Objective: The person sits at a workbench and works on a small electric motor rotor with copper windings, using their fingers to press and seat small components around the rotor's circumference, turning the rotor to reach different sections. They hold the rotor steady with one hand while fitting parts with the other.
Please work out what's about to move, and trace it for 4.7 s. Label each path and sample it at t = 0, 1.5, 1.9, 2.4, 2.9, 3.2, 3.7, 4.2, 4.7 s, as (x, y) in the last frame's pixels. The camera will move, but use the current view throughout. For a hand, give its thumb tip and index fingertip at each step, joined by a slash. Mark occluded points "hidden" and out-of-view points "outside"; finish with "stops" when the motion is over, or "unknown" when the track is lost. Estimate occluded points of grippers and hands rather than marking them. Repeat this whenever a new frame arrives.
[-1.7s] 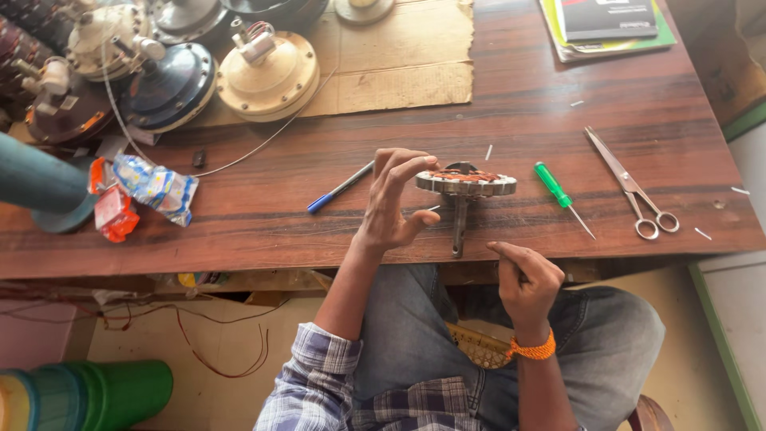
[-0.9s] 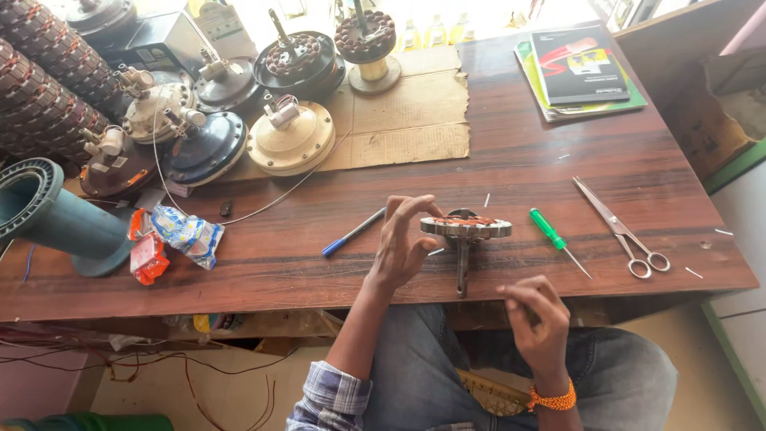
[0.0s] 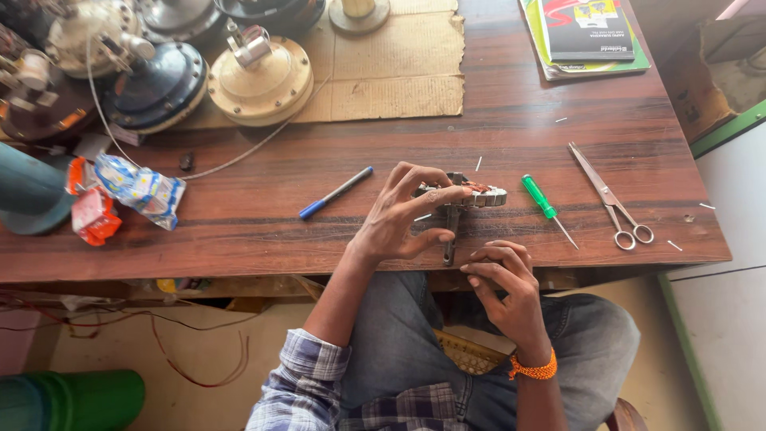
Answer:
green-handled screwdriver: (547, 208) (550, 197) (611, 195) (545, 201) (531, 193) (535, 182) (502, 187) (524, 196) (565, 196)
left hand: (457, 242)/(465, 189) (430, 225)/(421, 158) (475, 220)/(468, 166) (484, 225)/(467, 169) (478, 222)/(468, 175) (473, 213)/(472, 182) (475, 218)/(476, 184) (477, 222)/(480, 185) (476, 227)/(480, 196)
right hand: (470, 277)/(467, 268) (541, 201)/(553, 174) (646, 193)/(631, 179) (537, 194)/(568, 183) (523, 186)/(538, 181) (524, 177)/(536, 166) (482, 185)/(498, 171) (496, 196)/(507, 187) (553, 190)/(552, 191)

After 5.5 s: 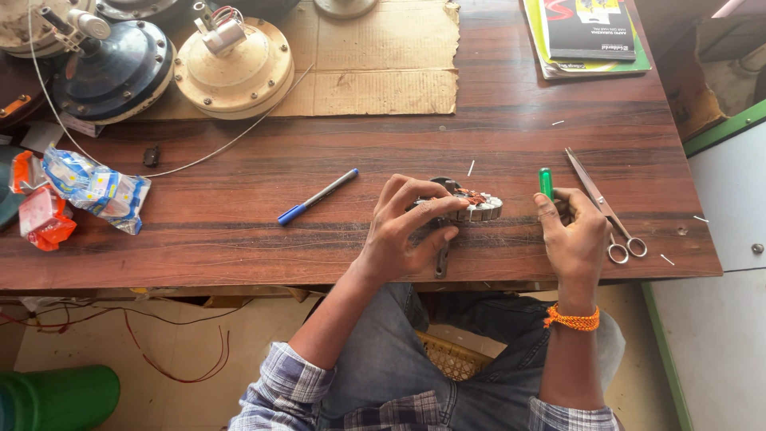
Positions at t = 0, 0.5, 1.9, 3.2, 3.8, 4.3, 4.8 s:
green-handled screwdriver: (547, 195) (539, 196) (513, 230) stops
left hand: (456, 232)/(463, 201) (461, 237)/(463, 199) (464, 220)/(477, 195) (467, 227)/(459, 233) (492, 248)/(488, 203) (476, 232)/(479, 174) (476, 225)/(487, 171)
right hand: (538, 196)/(549, 193) (539, 192)/(558, 180) (491, 253)/(495, 237) (473, 194)/(475, 187) (506, 181)/(514, 180) (490, 226)/(493, 225) (489, 229)/(492, 223)

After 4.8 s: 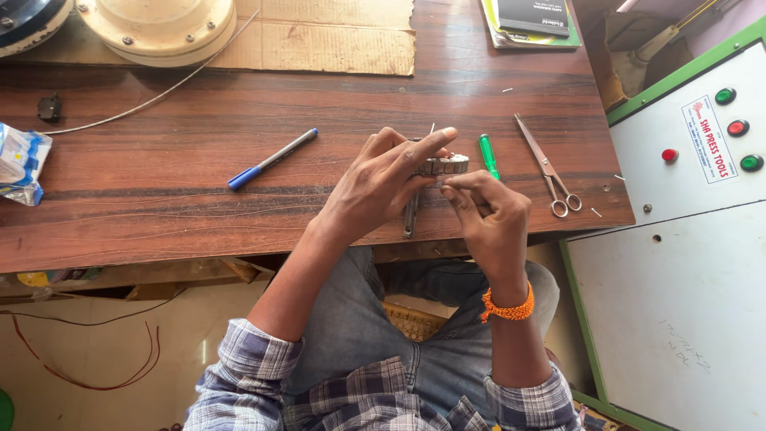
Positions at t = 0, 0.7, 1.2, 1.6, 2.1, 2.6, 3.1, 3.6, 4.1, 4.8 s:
motor rotor with copper windings: (429, 164) (425, 161) (416, 157) (419, 156) (419, 161) (427, 166) (421, 168) (420, 163) (419, 161) (414, 158)
left hand: (434, 184)/(449, 125) (423, 199)/(432, 192) (427, 187)/(418, 194) (425, 177)/(417, 186) (429, 182)/(423, 185) (430, 188)/(439, 132) (425, 186)/(439, 141) (418, 180)/(437, 153) (405, 181)/(442, 170) (413, 176)/(407, 179)
right hand: (446, 188)/(448, 183) (457, 250)/(457, 242) (478, 224)/(482, 224) (440, 111)/(447, 111) (444, 124)/(450, 121) (491, 145)/(491, 141) (464, 184)/(461, 179) (416, 200)/(415, 191) (425, 212)/(420, 205) (453, 181)/(456, 176)

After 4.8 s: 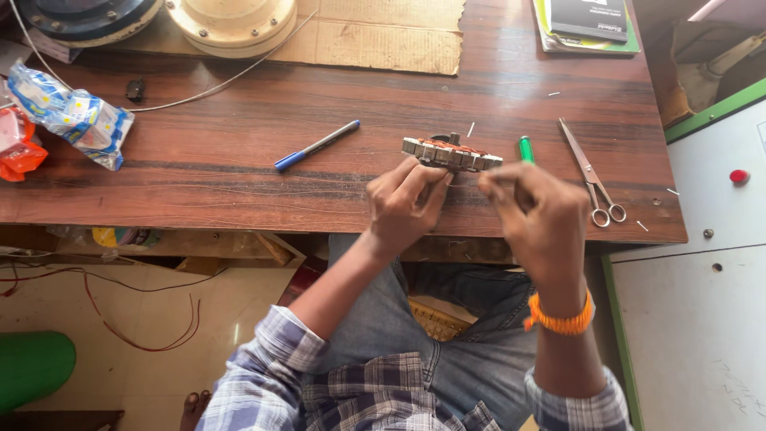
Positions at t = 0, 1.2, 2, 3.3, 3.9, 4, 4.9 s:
left hand: (449, 173)/(442, 175) (459, 179)/(478, 126) (445, 169)/(441, 181) (458, 177)/(483, 127) (457, 175)/(449, 178) (451, 170)/(446, 176) (465, 179)/(485, 98)
right hand: (488, 180)/(492, 175) (467, 191)/(470, 181) (465, 137)/(467, 133) (470, 184)/(473, 181) (491, 191)/(496, 188) (481, 159)/(486, 157) (508, 163)/(512, 161)

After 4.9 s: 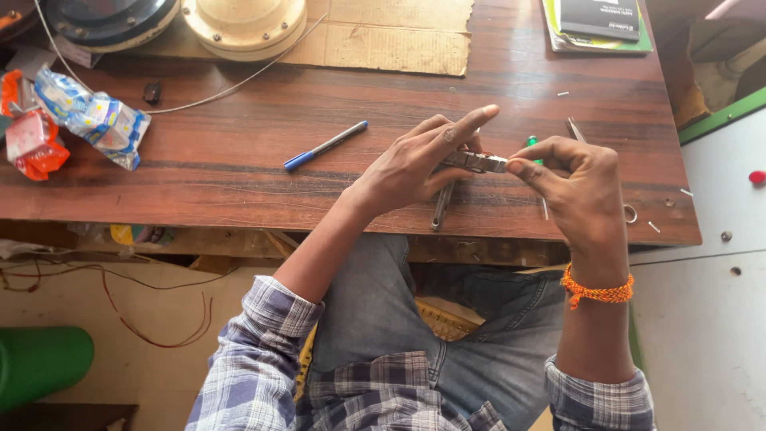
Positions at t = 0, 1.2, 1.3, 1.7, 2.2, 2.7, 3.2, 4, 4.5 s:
left hand: (469, 181)/(488, 101) (458, 172)/(454, 173) (457, 169)/(455, 172) (457, 165)/(457, 172) (463, 177)/(493, 119) (465, 175)/(499, 117) (467, 175)/(497, 97) (444, 182)/(470, 178) (450, 170)/(442, 166)
right hand: (512, 166)/(516, 163) (486, 176)/(491, 169) (482, 153)/(487, 147) (477, 130)/(480, 121) (506, 166)/(507, 161) (489, 179)/(489, 173) (497, 176)/(496, 172) (453, 210)/(451, 204) (477, 153)/(480, 146)

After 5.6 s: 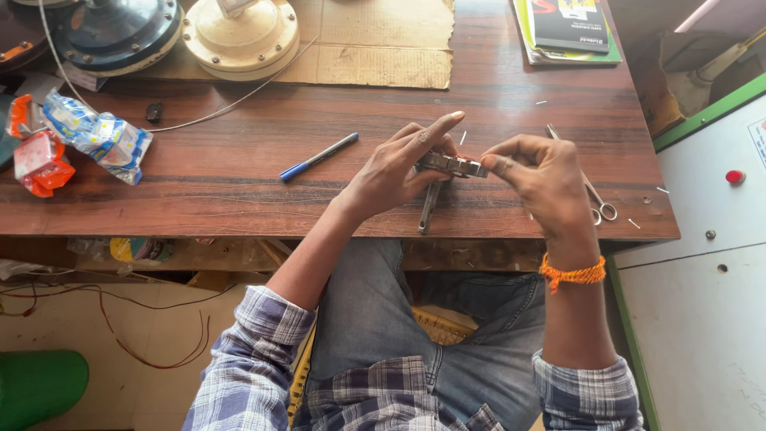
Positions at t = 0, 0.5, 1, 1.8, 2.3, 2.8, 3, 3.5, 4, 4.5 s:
left hand: (447, 184)/(456, 110) (449, 181)/(467, 148) (446, 180)/(437, 183) (439, 172)/(435, 181) (442, 182)/(466, 125) (443, 180)/(470, 155) (445, 200)/(452, 187) (439, 171)/(436, 180) (442, 173)/(442, 179) (454, 186)/(472, 127)
right hand: (486, 162)/(490, 163) (454, 188)/(452, 185) (477, 185)/(480, 178) (473, 131)/(479, 127) (487, 170)/(486, 164) (451, 195)/(453, 190) (448, 211)/(450, 206) (460, 148)/(466, 145) (457, 132)/(458, 130) (489, 163)/(493, 160)

